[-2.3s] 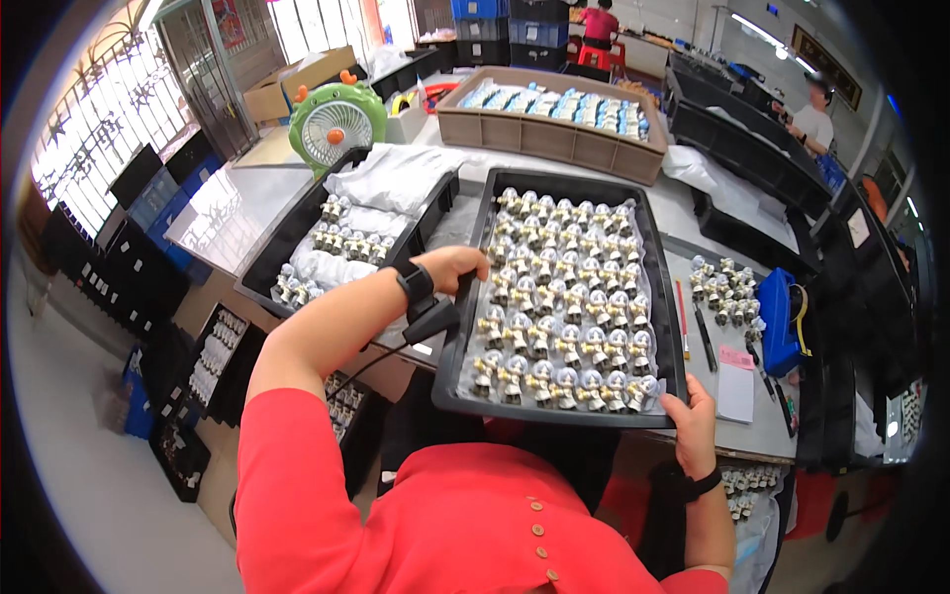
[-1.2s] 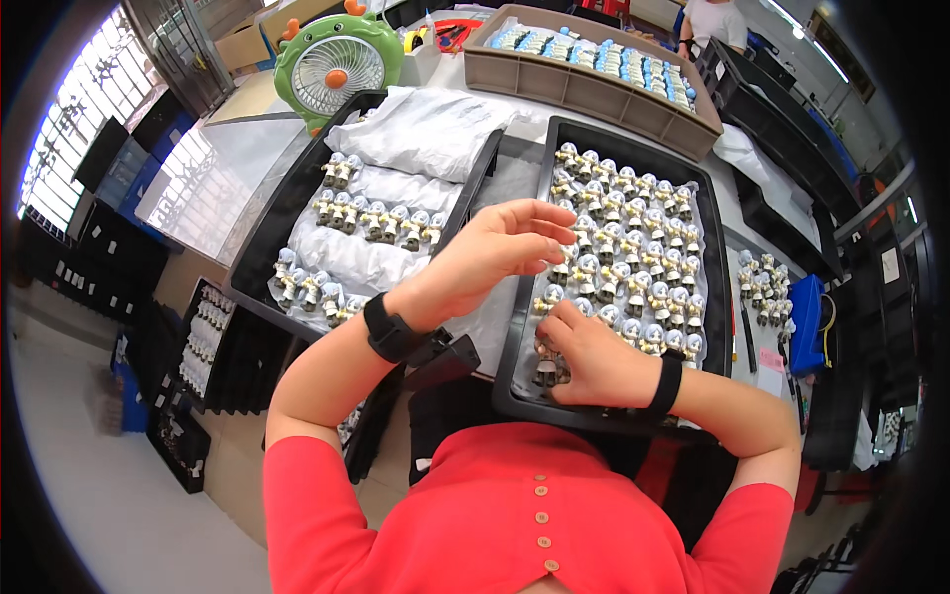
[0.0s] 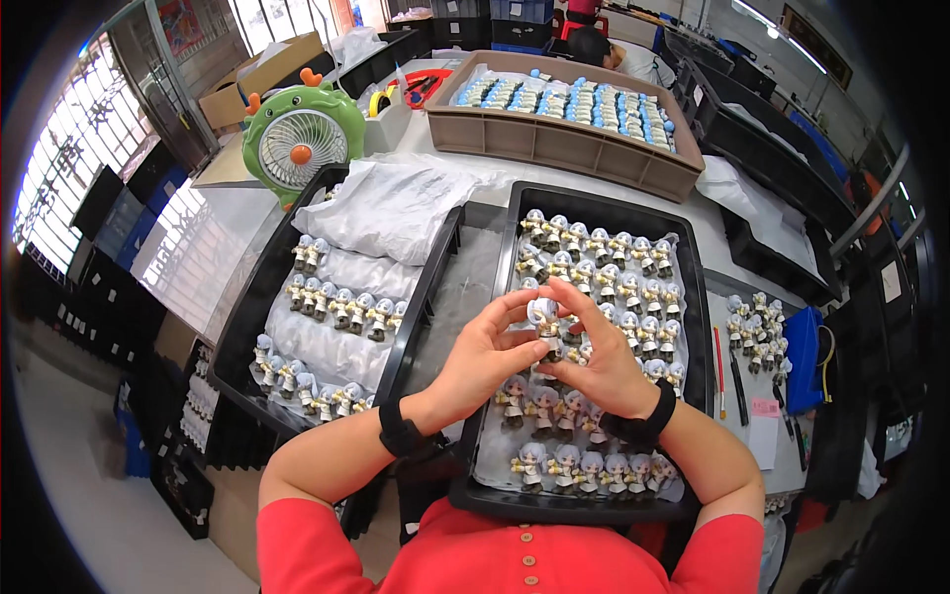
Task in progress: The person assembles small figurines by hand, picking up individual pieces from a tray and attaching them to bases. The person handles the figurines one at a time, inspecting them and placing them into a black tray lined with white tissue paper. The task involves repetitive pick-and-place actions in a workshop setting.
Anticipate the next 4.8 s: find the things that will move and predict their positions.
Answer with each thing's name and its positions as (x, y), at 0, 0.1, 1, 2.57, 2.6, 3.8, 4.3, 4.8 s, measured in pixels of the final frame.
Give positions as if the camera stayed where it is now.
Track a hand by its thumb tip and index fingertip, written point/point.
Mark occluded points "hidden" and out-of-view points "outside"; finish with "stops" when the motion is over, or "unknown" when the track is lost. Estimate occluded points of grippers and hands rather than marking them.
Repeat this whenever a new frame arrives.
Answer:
white and gold figurine: (546, 325) (546, 323) (545, 324) (540, 336) (540, 336) (527, 347) (547, 341) (556, 333)
thin black hand tool: (738, 386) (738, 386) (738, 386) (738, 386) (738, 386) (732, 376) (738, 322) (590, 355)
left hand: (547, 345)/(540, 292) (548, 351)/(540, 295) (549, 351)/(539, 293) (534, 330)/(551, 303) (532, 329)/(549, 302) (533, 346)/(549, 316) (541, 338)/(553, 313) (536, 322)/(557, 306)
right hand: (544, 370)/(554, 280) (543, 368)/(555, 281) (541, 368)/(558, 277) (568, 332)/(564, 277) (568, 333)/(565, 278) (734, 382)/(742, 371) (740, 297)/(714, 291) (593, 369)/(576, 331)

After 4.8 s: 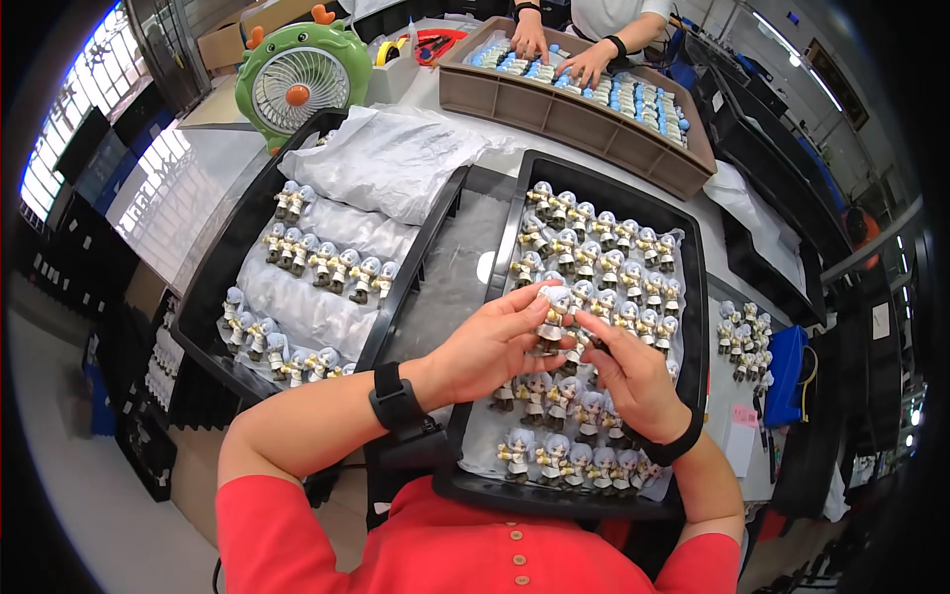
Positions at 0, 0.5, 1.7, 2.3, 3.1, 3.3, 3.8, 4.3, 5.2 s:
thin black hand tool: (594, 343) (579, 355) stops
right hand: (595, 358)/(584, 316) (580, 369)/(568, 334) (580, 371)/(569, 339) stops

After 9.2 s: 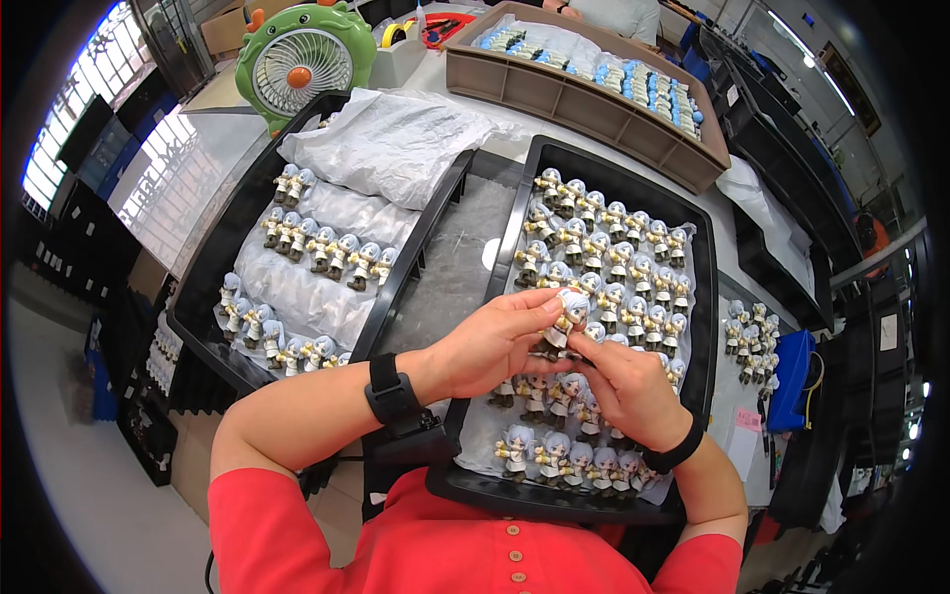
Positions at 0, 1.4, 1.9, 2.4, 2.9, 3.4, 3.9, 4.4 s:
white and gold figurine: (564, 322) (571, 332) (572, 328) (597, 328) (593, 324) (595, 321) (598, 362) (593, 347)
thin black hand tool: (576, 356) (721, 416) stops
left hand: (559, 303)/(585, 295) (555, 280)/(585, 269) (556, 293)/(575, 265) (554, 299)/(571, 266) (550, 296)/(564, 266) (538, 298)/(556, 272) (561, 302)/(592, 314) (560, 304)/(594, 301)
right hand: (586, 371)/(574, 336) (747, 369)/(755, 349) (559, 344)/(584, 269) (559, 336)/(587, 255) (555, 340)/(581, 265) (563, 344)/(602, 253) (534, 391)/(586, 287) (546, 380)/(609, 265)

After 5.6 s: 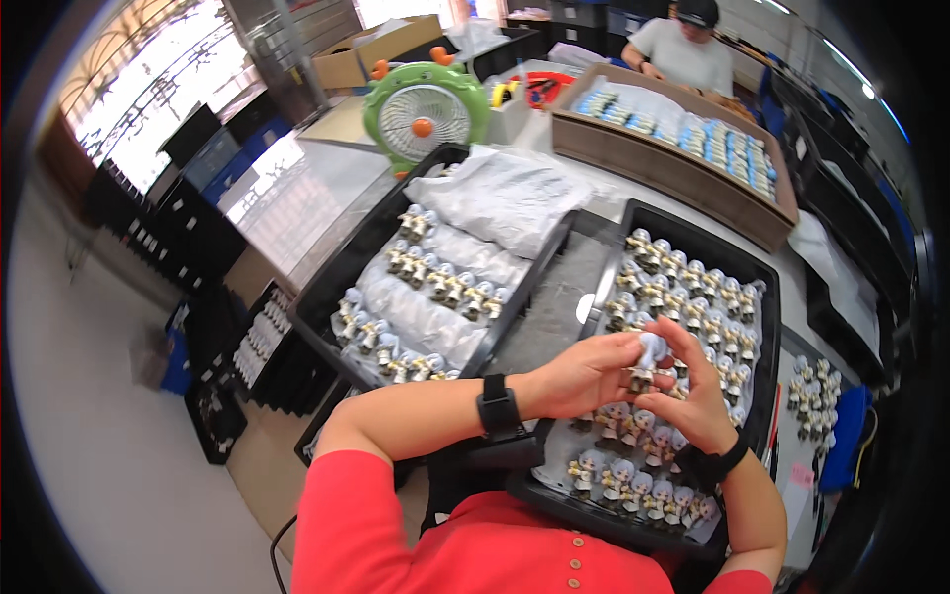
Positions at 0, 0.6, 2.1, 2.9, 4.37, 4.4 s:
white and gold figurine: (646, 361) (640, 334) (443, 234) stops
white and gold figurine: (612, 420) (612, 420) (612, 419) (646, 350) stops
left hand: (641, 339)/(668, 339) (640, 314)/(644, 312) (566, 240)/(571, 225) (635, 334)/(659, 322) (645, 359)/(644, 310) (645, 358)/(643, 310)
right hand: (640, 402)/(661, 323) (660, 376)/(672, 318) (621, 427)/(627, 387) (646, 374)/(685, 288) (636, 386)/(681, 290) (635, 387)/(682, 291)

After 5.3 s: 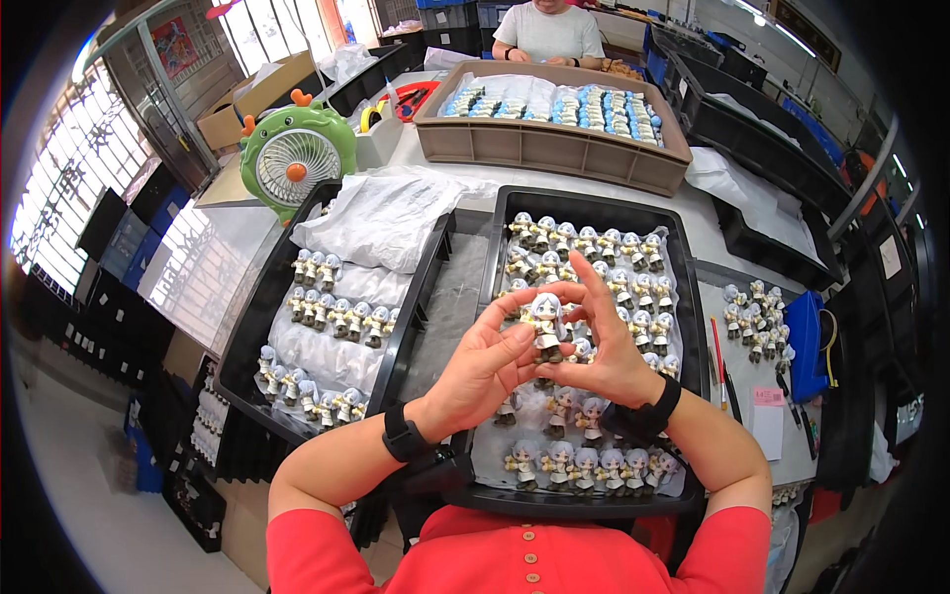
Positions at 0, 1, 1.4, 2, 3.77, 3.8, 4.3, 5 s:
white and gold figurine: (546, 324) (539, 343) (539, 339) (538, 336) (512, 348) (513, 348) (517, 344) (529, 330)
left hand: (529, 324)/(538, 292) (514, 307)/(564, 316) (513, 304)/(564, 313) (514, 303)/(557, 308) (500, 319)/(544, 313) (499, 320)/(543, 314) (502, 307)/(544, 305) (511, 311)/(532, 285)
right hand: (548, 370)/(574, 254) (537, 391)/(554, 267) (540, 388)/(546, 278) (543, 383)/(541, 293) (532, 397)/(532, 297) (532, 398)/(532, 298) (534, 389)/(537, 292) (542, 371)/(534, 295)

